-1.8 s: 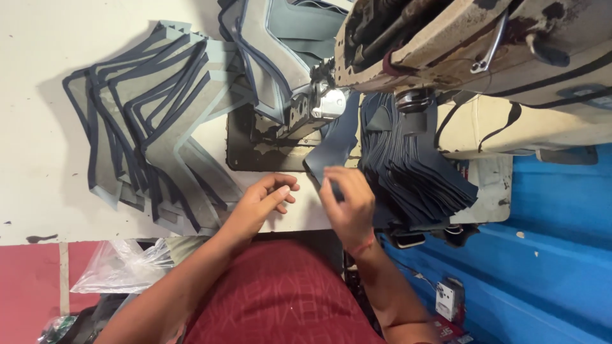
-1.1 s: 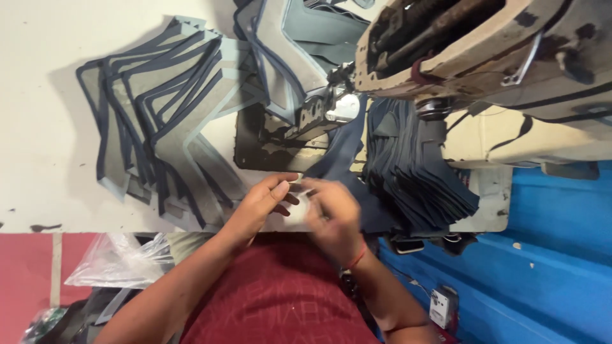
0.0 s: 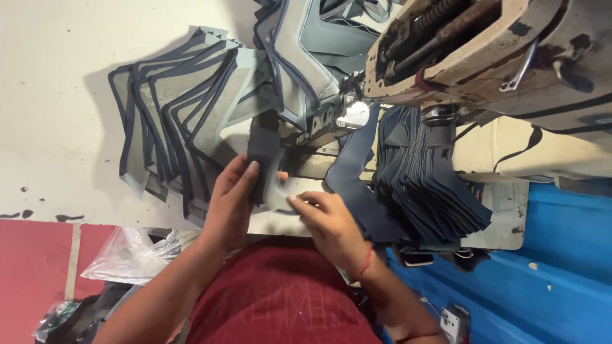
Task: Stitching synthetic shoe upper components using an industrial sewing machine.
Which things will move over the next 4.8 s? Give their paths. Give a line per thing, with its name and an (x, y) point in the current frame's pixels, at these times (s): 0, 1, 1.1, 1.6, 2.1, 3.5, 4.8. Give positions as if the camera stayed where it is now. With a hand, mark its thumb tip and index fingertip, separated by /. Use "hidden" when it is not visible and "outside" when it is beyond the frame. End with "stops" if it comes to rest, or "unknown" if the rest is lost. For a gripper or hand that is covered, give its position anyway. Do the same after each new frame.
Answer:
grey L-shaped shoe panel with navy edge: (273, 189) (254, 213) (263, 212) (317, 218) (309, 208) (344, 124) (331, 62)
left hand: (254, 164)/(268, 159) (236, 157)/(240, 135) (244, 142)/(257, 133) (340, 149)/(337, 130) (330, 124)/(322, 102) (337, 96)/(337, 72) (305, 65)/(305, 57)
right hand: (305, 215)/(294, 198) (285, 226)/(284, 227) (295, 227)/(292, 231) (324, 241)/(321, 250) (319, 228)/(315, 236) (351, 142)/(343, 140) (337, 147)/(320, 150)

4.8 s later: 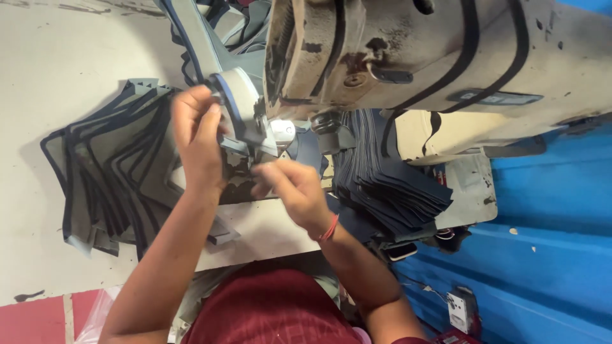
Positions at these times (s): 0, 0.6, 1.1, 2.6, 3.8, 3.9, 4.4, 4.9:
grey L-shaped shoe panel with navy edge: (241, 96) (232, 85) (237, 84) (218, 105) stops
grey L-shaped shoe panel with navy edge: (158, 182) (158, 182) (158, 182) (166, 199) (187, 209) (189, 209) (190, 229) (237, 251)
navy V-shaped shoe piece: (307, 153) (304, 172) (304, 172) (248, 262) hidden hidden hidden hidden
left hand: (219, 104)/(217, 97) (237, 97)/(247, 90) (244, 105)/(250, 89) (243, 284)/(252, 271) (175, 198)/(206, 188) (192, 207)/(210, 195) (189, 211)/(163, 174) (219, 171)/(225, 166)
right hand: (267, 172)/(255, 178) (283, 203)/(288, 186) (292, 195)/(293, 188) (211, 214)/(202, 199) (245, 237)/(233, 217) (245, 236)/(234, 216) (234, 225)/(230, 218) (271, 263)/(270, 265)

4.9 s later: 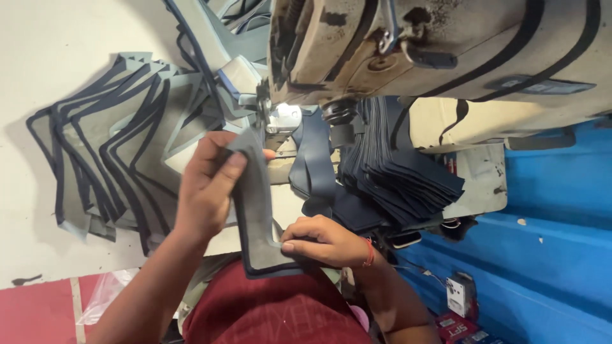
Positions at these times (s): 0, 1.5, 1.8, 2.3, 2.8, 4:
grey L-shaped shoe panel with navy edge: (258, 237) (281, 143) (281, 119) (279, 128) (271, 81) (221, 76)
navy V-shaped shoe piece: (318, 177) (318, 177) (318, 177) (318, 177) (318, 177) (291, 194)
left hand: (237, 152)/(243, 147) (274, 160)/(271, 149) (266, 117)/(259, 110) (264, 150)/(261, 148) (255, 139)/(257, 134) (283, 213)/(286, 205)
right hand: (287, 249)/(284, 250) (310, 158)/(308, 162) (302, 138)/(300, 143) (290, 152)/(286, 152) (290, 135)/(282, 143) (291, 224)/(288, 196)

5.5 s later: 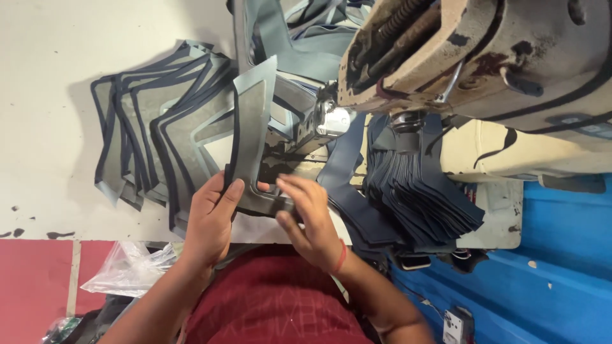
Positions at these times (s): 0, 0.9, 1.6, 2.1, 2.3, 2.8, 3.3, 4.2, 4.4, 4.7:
grey L-shaped shoe panel with navy edge: (246, 177) (304, 220) (303, 207) (316, 169) (321, 154) (321, 119) (317, 110) (298, 45) (284, 64) (284, 64)
navy V-shaped shoe piece: (338, 182) (338, 182) (338, 182) (338, 182) (338, 182) (338, 182) (338, 182) (338, 182) (356, 167) (352, 172)
left hand: (239, 183)/(255, 177) (318, 145)/(307, 124) (320, 124)/(314, 110) (322, 142)/(332, 140) (316, 158)/(320, 149) (318, 90)/(315, 90) (297, 158)/(298, 153) (293, 103)/(301, 97) (305, 180)/(309, 172) (309, 190)/(313, 182)
right hand: (276, 215)/(277, 186) (321, 244)/(317, 251) (318, 238)/(314, 243) (345, 188)/(343, 199) (355, 167)/(349, 174) (336, 134)/(332, 144) (336, 142)/(327, 145) (283, 225)/(279, 224) (327, 189)/(334, 186) (338, 188)/(341, 188)

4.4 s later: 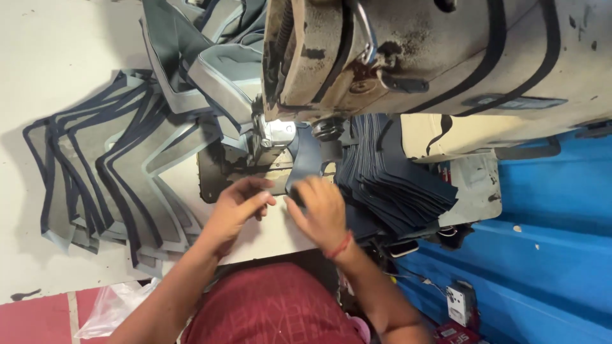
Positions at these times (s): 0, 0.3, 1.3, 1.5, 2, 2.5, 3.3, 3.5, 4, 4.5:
grey L-shaped shoe panel with navy edge: (132, 169) (132, 169) (132, 169) (132, 169) (144, 188) (202, 217) (198, 254) (218, 251) (259, 243) (252, 234)
navy V-shaped shoe piece: (304, 174) (303, 179) (292, 191) (278, 201) (261, 301) hidden hidden hidden hidden hidden
left hand: (263, 193)/(268, 184) (271, 203)/(275, 193) (269, 208)/(275, 198) (251, 205)/(245, 190) (262, 320)/(269, 308) (185, 199)/(200, 187) (170, 197)/(162, 174) (178, 173)/(194, 160) (260, 165)/(250, 149) (248, 149)/(244, 132)
right hand: (287, 198)/(294, 194) (299, 194)/(303, 193) (329, 191)/(334, 186) (249, 231)/(249, 226) (190, 222)/(171, 194) (244, 250)/(228, 227) (234, 262)/(236, 259) (256, 260)/(257, 263) (286, 261)/(284, 269) (276, 252)/(273, 259)

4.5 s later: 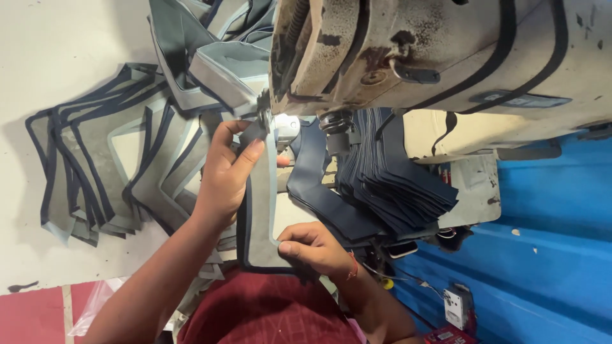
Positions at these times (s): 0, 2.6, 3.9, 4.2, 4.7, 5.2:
grey L-shaped shoe panel with navy edge: (260, 229) (222, 211) (226, 240) stops
red-handled thread snips: hidden hidden hidden hidden (351, 204) (301, 202)
left hand: (259, 145)/(255, 129) (207, 168)/(179, 133) (264, 145)/(260, 135) (252, 161)/(250, 154) (268, 122)/(262, 115) (258, 128)/(259, 127)
right hand: (282, 248)/(279, 254) outside (323, 181)/(300, 181) (273, 163)/(267, 173) (321, 184)/(316, 179) (283, 180)/(284, 110)

